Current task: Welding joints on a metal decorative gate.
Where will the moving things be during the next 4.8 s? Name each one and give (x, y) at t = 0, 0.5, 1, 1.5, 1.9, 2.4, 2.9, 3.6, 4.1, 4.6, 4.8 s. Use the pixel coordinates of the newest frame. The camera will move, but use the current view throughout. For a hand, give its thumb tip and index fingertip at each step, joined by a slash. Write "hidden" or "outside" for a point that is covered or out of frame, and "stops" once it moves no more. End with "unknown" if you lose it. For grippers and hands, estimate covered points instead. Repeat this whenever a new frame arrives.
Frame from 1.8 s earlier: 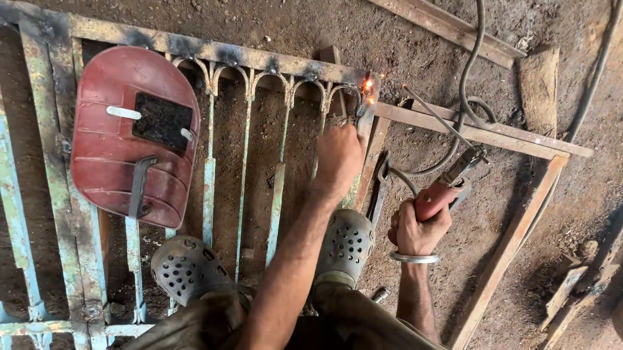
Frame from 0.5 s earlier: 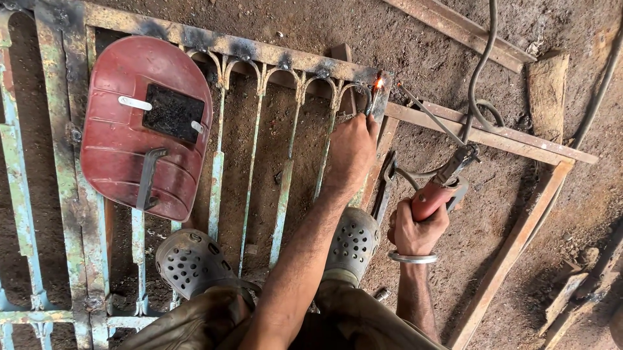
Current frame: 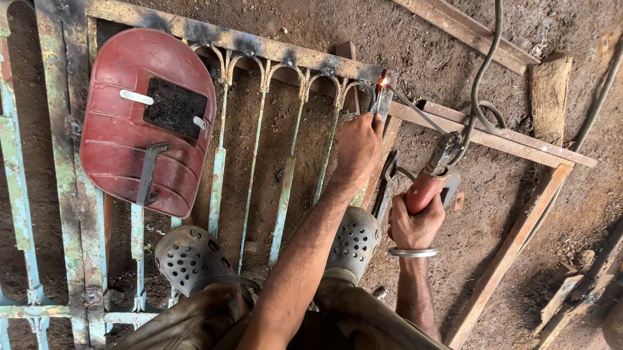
red-handled electrode holder with electrode: (431, 179) (428, 177) (428, 177) (439, 183) (433, 182) (429, 179) (426, 177) (438, 183) stops
short thin metal rod: (378, 100) (379, 101) (377, 102) (376, 103) (377, 106) (379, 106) (379, 106) (377, 107) (371, 93) (393, 115) (384, 106)
left hand: (381, 118)/(376, 127) (384, 115)/(383, 125) (385, 113)/(376, 122) (381, 115)/(381, 127) (379, 121)/(379, 134) (378, 121)/(378, 135) (377, 122)/(379, 132) (378, 120)/(378, 135) (367, 94)/(366, 103) (389, 128)/(386, 136) (384, 120)/(386, 127)

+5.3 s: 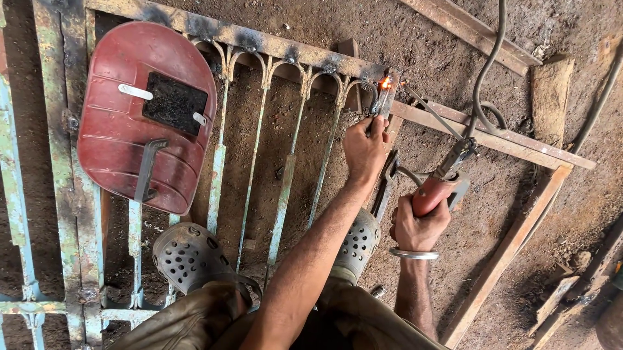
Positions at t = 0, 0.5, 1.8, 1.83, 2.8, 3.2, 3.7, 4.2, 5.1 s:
red-handled electrode holder with electrode: (438, 184) (432, 179) (439, 183) (438, 183) (428, 177) (444, 195) (455, 251) (408, 259) (457, 201)
short thin metal rod: (382, 106) (361, 84) (341, 74) (340, 74) (339, 76) (340, 82) (305, 124) (300, 125) (356, 112)
left hand: (380, 119)/(385, 123) (361, 108)/(371, 113) (341, 99)/(351, 103) (340, 98)/(351, 102) (339, 100)/(349, 102) (337, 100)/(347, 103) (303, 142)/(313, 145) (289, 140)/(297, 152) (348, 130)/(347, 137)
right hand: (407, 195)/(419, 192) (403, 194)/(417, 184) (407, 195)/(419, 190) (406, 195)/(418, 190) (400, 192)/(410, 189) (410, 201)/(423, 192) (416, 241)/(430, 242) (364, 239)/(379, 240) (429, 194)/(441, 200)

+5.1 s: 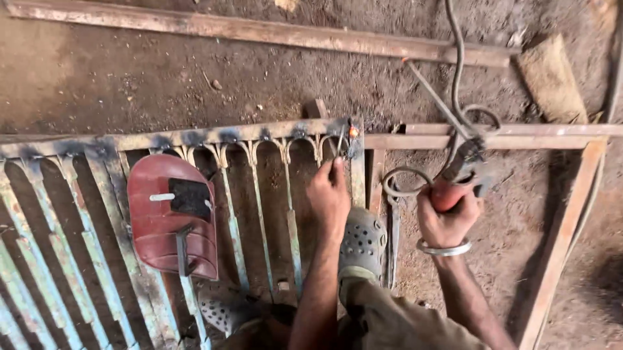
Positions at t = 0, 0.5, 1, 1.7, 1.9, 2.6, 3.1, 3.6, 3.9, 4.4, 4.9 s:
red-handled electrode holder with electrode: (455, 183) (468, 178) (428, 174) (411, 168) (411, 168) (411, 167) (431, 170) (413, 170) (410, 168) (410, 168) (417, 175)
short thin metal rod: (340, 144) (345, 126) (346, 122) (351, 122) (353, 123) (353, 123) (351, 125) (349, 124) (350, 125) (345, 127) (341, 128)
left hand: (339, 161)/(343, 166) (348, 141)/(355, 146) (347, 138)/(356, 147) (351, 138)/(354, 143) (354, 137)/(357, 144) (355, 136)/(359, 144) (355, 138)/(355, 145) (351, 139)/(356, 143) (353, 139)/(356, 145) (354, 141)/(360, 148) (354, 140)/(358, 150)
right hand: (427, 186)/(440, 187) (441, 187)/(451, 182) (411, 191)/(422, 187) (401, 191)/(414, 186) (400, 192)/(414, 186) (401, 193)/(415, 187) (411, 192)/(421, 182) (400, 192)/(411, 188) (399, 190)/(410, 189) (397, 191)/(409, 193) (396, 191)/(407, 182)

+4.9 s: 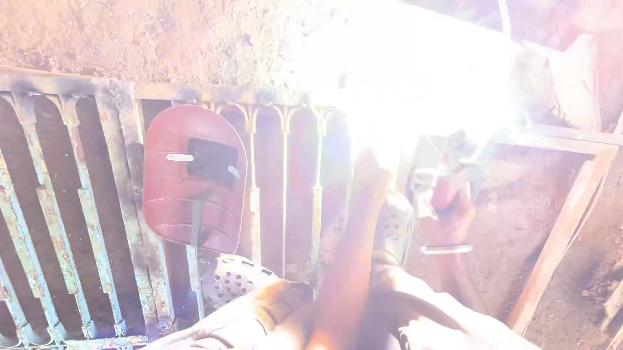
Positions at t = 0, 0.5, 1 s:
red-handled electrode holder with electrode: (450, 182) (451, 176) (469, 178)
short thin metal rod: (379, 117) (375, 118) (321, 125)
left hand: (390, 133)/(389, 144) (380, 133)/(378, 144) (331, 138)/(327, 153)
right hand: (424, 193)/(437, 187) (429, 193)/(442, 190) (441, 191)/(453, 188)

